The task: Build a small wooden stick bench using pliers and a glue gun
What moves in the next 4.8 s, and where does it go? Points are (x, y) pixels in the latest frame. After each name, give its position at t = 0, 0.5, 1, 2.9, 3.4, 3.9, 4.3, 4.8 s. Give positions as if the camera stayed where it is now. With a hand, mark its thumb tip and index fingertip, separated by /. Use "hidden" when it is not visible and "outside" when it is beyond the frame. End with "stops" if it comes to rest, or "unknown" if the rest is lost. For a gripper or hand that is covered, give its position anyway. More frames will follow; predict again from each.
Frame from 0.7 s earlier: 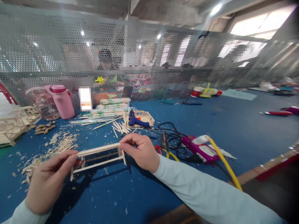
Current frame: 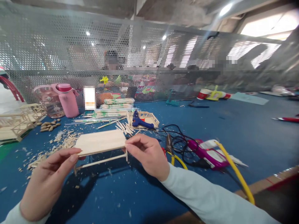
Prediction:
small wooden stick bench: (101, 146) (97, 139) (99, 145) stops
thin wooden stick: (102, 151) (104, 154) (101, 154) (106, 155) (105, 158) (83, 148) (64, 139) (60, 132)
left hand: (78, 155)/(79, 151) (75, 166)/(76, 161) (84, 158)/(85, 155) (91, 163)/(94, 158) (84, 164)/(93, 159) unknown
right hand: (126, 145)/(126, 146) (128, 146)/(127, 146) (120, 150)/(119, 151) (138, 119)/(137, 121) (134, 135)/(131, 137) (134, 135)/(131, 136) (145, 128)/(141, 121) (143, 124)/(141, 116)

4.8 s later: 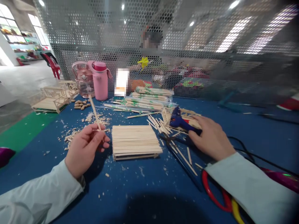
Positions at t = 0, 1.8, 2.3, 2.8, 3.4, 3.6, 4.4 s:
thin wooden stick: (96, 116) hidden (136, 158) (135, 155) (137, 150) stops
right hand: (190, 127)/(188, 115) (170, 165)/(169, 154) (163, 160)/(164, 153) (161, 152)/(161, 153) (159, 149)/(156, 149) stops

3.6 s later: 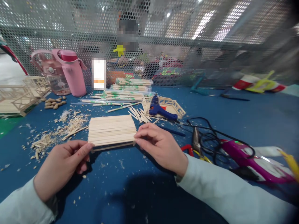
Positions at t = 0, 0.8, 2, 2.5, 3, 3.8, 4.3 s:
small wooden stick bench: (112, 132) (114, 131) (116, 138) (124, 163) (122, 137) (111, 132) (111, 132)
thin wooden stick: (114, 144) (113, 142) (114, 142) (120, 154) (121, 163) (114, 152) (77, 144)
left hand: (97, 143)/(92, 152) (88, 137)/(93, 148) (87, 145)/(84, 162) (85, 154)/(79, 187) (79, 149)/(70, 158) (93, 149)/(93, 145) (67, 132)/(65, 132)
right hand: (137, 140)/(134, 140) (137, 138)/(134, 140) (142, 136)/(141, 138) (156, 142)/(160, 138) (166, 160)/(175, 181) (164, 112)/(161, 100) (157, 118)/(157, 111)

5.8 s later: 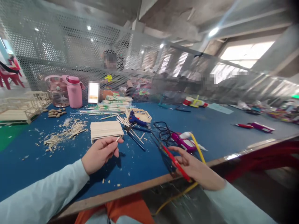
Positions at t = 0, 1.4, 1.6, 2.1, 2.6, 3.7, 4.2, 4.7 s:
thin wooden stick: (116, 141) (112, 141) (111, 142) (111, 142) (84, 127) (87, 133) (81, 137) (81, 134)
scissors with red and yellow handles: (171, 157) (122, 155) (123, 156) (128, 155) (167, 157) (151, 143) stops
blue glue gun: (136, 119) (136, 119) (136, 119) (136, 119) (136, 119) (149, 101) (140, 114) (140, 119)
left hand: (121, 141)/(124, 142) (113, 142)/(117, 147) (112, 143)/(117, 142) (112, 143)/(115, 146) (94, 126)/(92, 126) (101, 132)/(97, 131) (97, 125)/(94, 130) (95, 125)/(93, 129)
right hand: (172, 167)/(166, 150) (120, 163)/(116, 153) (118, 163)/(117, 155) (123, 160)/(124, 152) (169, 159)/(165, 152) (145, 106)/(145, 106) (135, 120)/(133, 115) (139, 126)/(135, 123)

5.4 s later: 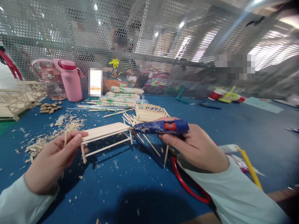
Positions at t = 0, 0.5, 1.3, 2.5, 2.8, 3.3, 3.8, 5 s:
small wooden stick bench: (106, 136) (106, 136) (106, 136) (107, 138) (105, 138) (106, 138) (105, 143) (105, 143)
thin wooden stick: (65, 144) (65, 144) (70, 144) (71, 144) (70, 144) (68, 138) hidden (120, 192)
blue glue gun: (162, 128) (162, 128) (143, 139) (129, 153) (131, 149) (176, 120) (153, 117) (156, 120)
left hand: (86, 134)/(87, 134) (86, 134)/(88, 134) (88, 138)/(92, 136) (89, 139)/(95, 138) (87, 138)/(93, 137) (87, 138)/(91, 136) (72, 129)/(78, 128) (101, 193)/(120, 178)
right hand: (161, 133)/(153, 126) (160, 134)/(152, 125) (142, 143)/(136, 133) (127, 158)/(124, 147) (131, 154)/(128, 143) (173, 125)/(173, 131) (156, 122)/(153, 117) (124, 195)/(127, 194)

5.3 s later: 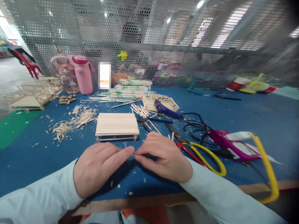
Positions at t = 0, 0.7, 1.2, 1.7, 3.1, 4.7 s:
small wooden stick bench: (117, 126) (117, 126) (117, 125) (117, 125) (117, 127) (126, 140)
thin wooden stick: (133, 155) (116, 135) (115, 135) (116, 135) hidden hidden
left hand: (121, 161)/(133, 151) (96, 136)/(96, 121) (98, 135)/(96, 119) (101, 134)/(97, 119) (119, 118)/(118, 117) (118, 134)/(121, 131)
right hand: (135, 154)/(135, 157) (136, 135)/(137, 138) (135, 135)/(136, 138) (134, 136)/(136, 137) (134, 141)/(127, 136) (147, 109)/(142, 107)

